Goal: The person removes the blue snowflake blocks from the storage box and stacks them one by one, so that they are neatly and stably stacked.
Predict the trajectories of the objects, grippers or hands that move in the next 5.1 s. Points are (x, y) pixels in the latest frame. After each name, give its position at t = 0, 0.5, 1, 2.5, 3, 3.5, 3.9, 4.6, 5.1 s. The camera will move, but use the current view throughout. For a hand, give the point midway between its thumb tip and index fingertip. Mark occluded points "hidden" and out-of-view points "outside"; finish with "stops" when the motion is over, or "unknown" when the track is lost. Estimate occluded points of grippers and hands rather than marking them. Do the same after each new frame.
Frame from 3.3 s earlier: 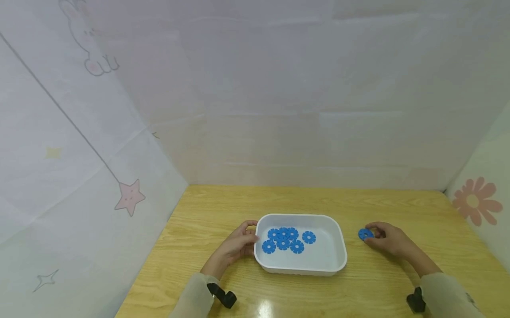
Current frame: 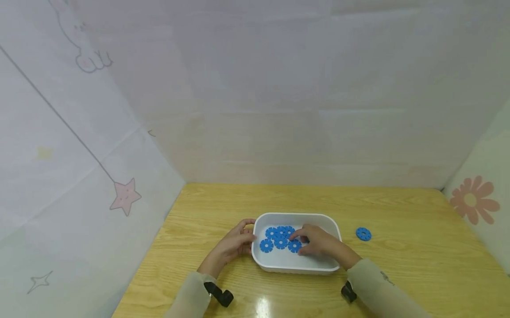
blue snowflake block: (295, 246) (294, 246) (295, 248) (299, 231) (318, 228) (345, 225) (359, 224) (368, 229) (367, 232)
right hand: (288, 248) (287, 248) (287, 250) (290, 233) (310, 230) (337, 226) (351, 226) (360, 228) (359, 232)

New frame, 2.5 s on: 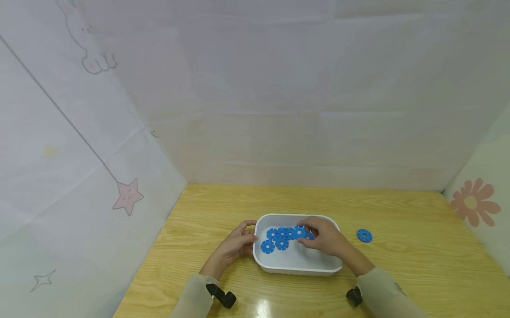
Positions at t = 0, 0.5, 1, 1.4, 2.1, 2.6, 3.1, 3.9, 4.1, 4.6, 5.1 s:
blue snowflake block: (300, 232) (319, 229) (346, 226) (359, 226) (369, 230) (368, 234) stops
right hand: (291, 234) (311, 231) (338, 227) (352, 227) (361, 229) (359, 233) (359, 234) (357, 235) (357, 236) (356, 235) (357, 231)

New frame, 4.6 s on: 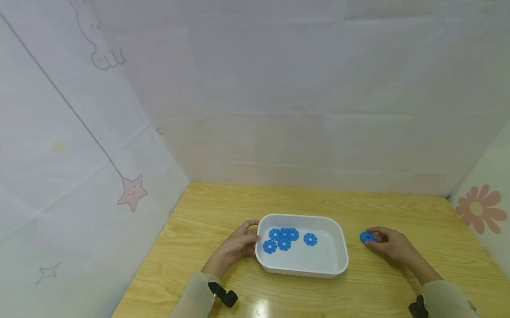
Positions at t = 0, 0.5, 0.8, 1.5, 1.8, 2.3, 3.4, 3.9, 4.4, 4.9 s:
right hand: (359, 238) (361, 234) (361, 222) (316, 216) (303, 220) (292, 226) (278, 241) (277, 244) stops

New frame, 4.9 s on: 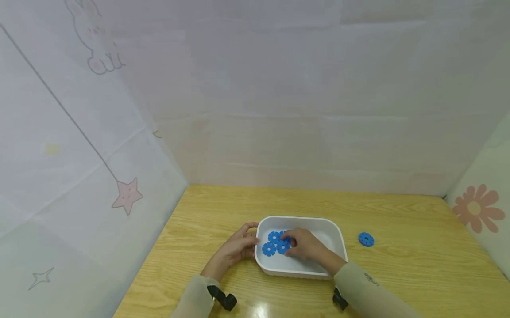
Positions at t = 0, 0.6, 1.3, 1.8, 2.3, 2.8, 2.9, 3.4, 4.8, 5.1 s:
blue snowflake block: (283, 247) (283, 248) (282, 249) (282, 250) (281, 249) (284, 243) (287, 242) (301, 234) (355, 229) (363, 230)
right hand: (276, 247) (276, 248) (276, 249) (275, 251) (274, 250) (278, 245) (280, 244) (294, 236) (350, 232) (358, 231)

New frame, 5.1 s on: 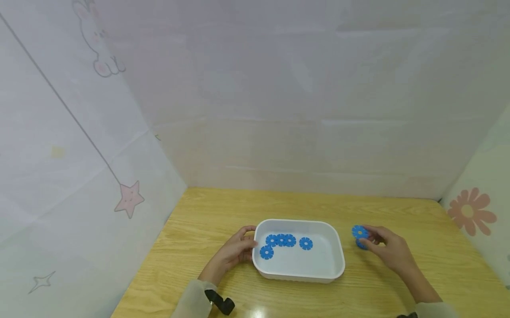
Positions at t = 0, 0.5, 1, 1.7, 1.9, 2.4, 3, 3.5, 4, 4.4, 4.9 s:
right hand: (355, 234) (360, 235) (361, 239) (361, 241) (360, 241) (359, 242) (359, 243) (358, 243) (357, 228) (328, 223) (297, 228)

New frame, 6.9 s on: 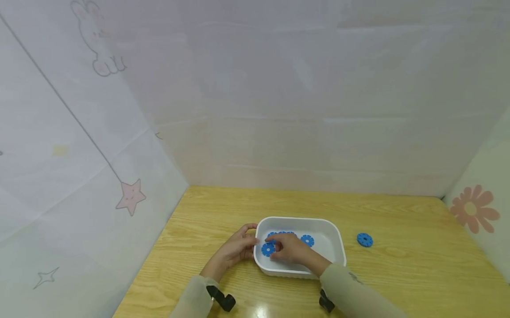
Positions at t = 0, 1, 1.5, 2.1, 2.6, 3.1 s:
blue snowflake block: (269, 249) (269, 252) (268, 244) (284, 233) (305, 228) (331, 228)
right hand: (261, 249) (260, 252) (261, 246) (276, 235) (299, 231) (324, 230)

